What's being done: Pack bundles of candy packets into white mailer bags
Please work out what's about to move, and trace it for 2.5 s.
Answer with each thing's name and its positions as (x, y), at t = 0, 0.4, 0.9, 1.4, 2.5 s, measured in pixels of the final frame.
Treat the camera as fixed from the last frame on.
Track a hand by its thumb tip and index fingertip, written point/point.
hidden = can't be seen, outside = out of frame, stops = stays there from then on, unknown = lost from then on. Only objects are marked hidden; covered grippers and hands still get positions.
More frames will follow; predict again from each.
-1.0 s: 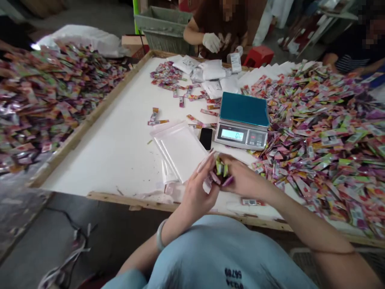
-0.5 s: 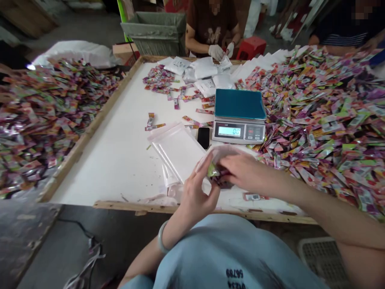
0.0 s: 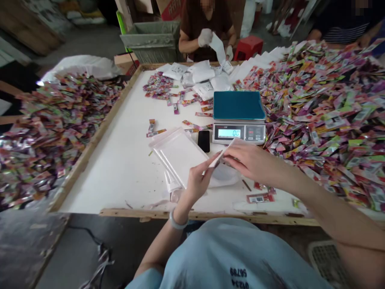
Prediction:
white bubble mailer bag: (225, 169) (244, 165) (231, 180) (235, 183) (176, 103)
left hand: (214, 168)/(215, 152) (219, 171)/(225, 170) (218, 160)/(215, 166) (216, 168)/(226, 169) (243, 153)/(240, 147)
right hand: (221, 162)/(225, 162) (232, 162)/(230, 161) (244, 179)/(239, 164) (251, 174)/(243, 174) (262, 173)/(266, 168)

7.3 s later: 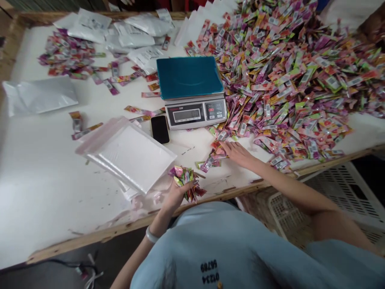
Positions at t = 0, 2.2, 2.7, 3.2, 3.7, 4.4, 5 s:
bundle of colorful candy packets: hidden (191, 179) (191, 184) (188, 184) (188, 188) (186, 189) (180, 194)
right hand: (230, 154)/(224, 151) (192, 204)/(188, 203) (204, 175)/(202, 175) (237, 159)/(234, 146) (230, 172)/(232, 167) (236, 173)/(229, 162) (204, 179)/(200, 180)

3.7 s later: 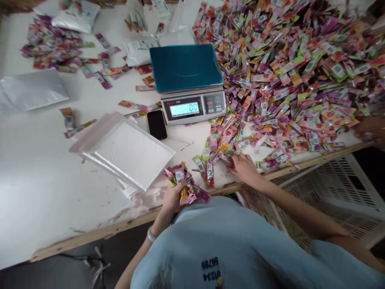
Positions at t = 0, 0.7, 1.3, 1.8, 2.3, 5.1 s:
white bubble mailer bag: (131, 150) (131, 150) (131, 150) (131, 150) (131, 150) (200, 204)
bundle of colorful candy packets: (186, 184) (184, 185) (178, 190) (191, 179) (189, 182) (191, 187)
left hand: (189, 179)/(184, 173) (188, 181)/(185, 173) (184, 186)/(178, 181) (200, 184)/(193, 169) (190, 206)/(194, 172) (187, 211)/(193, 208)
right hand: (229, 166)/(231, 161) (235, 167)/(228, 157) (202, 174)/(198, 175) (191, 204)/(185, 177) (190, 209)/(178, 189) (175, 223)/(176, 198)

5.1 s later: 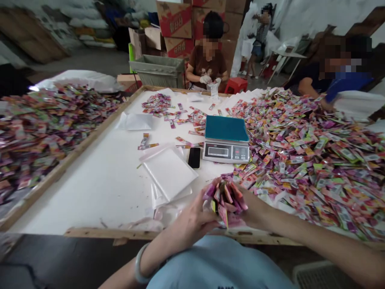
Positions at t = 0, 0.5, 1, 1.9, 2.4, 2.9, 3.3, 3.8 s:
white bubble mailer bag: (227, 219) (230, 213) (243, 239) (229, 210) (238, 194) (229, 193) (229, 195) (222, 196)
bundle of colorful candy packets: (225, 198) (224, 194) (229, 224) (225, 210) (236, 195) (233, 191) (229, 195) (222, 182)
left hand: (216, 220)/(221, 220) (214, 213)/(218, 212) (204, 234)/(209, 237) (214, 228)/(217, 202) unknown
right hand: (214, 215)/(214, 202) (230, 201)/(227, 190) (247, 228)/(243, 237) (251, 205)/(237, 210) (250, 199)/(244, 196) (236, 181)/(240, 183) (270, 182)/(263, 182) (236, 194)/(235, 175)

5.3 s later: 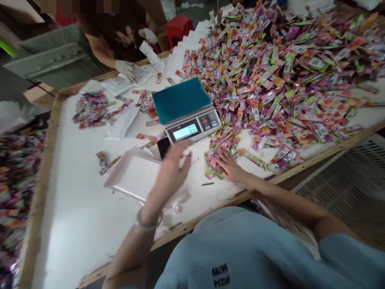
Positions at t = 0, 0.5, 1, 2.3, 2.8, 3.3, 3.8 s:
bundle of colorful candy packets: (217, 160) (214, 166) (215, 163) (202, 161) (200, 167) (201, 170) (196, 197)
left hand: (187, 161)/(188, 148) (200, 164)/(203, 158) (200, 155)/(199, 155) (199, 152)/(207, 152) (208, 167)/(206, 157) (215, 175)/(210, 169) (206, 197)/(203, 195)
right hand: (226, 169)/(215, 155) (235, 162)/(228, 162) (234, 157)/(239, 156) (203, 168)/(208, 164) (227, 161)/(220, 161) (207, 171)/(208, 167) (225, 174)/(214, 162)

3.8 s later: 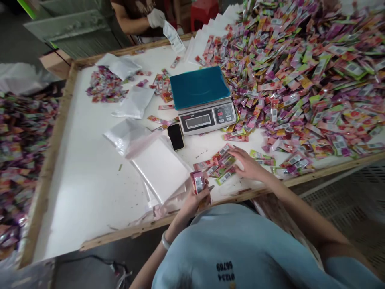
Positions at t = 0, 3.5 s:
white bubble mailer bag: (160, 165) (189, 214)
bundle of colorful candy packets: (200, 185) (207, 163)
left hand: (211, 187)/(207, 185) (201, 182)/(202, 177)
right hand: (230, 168)/(222, 155) (185, 171)/(191, 164)

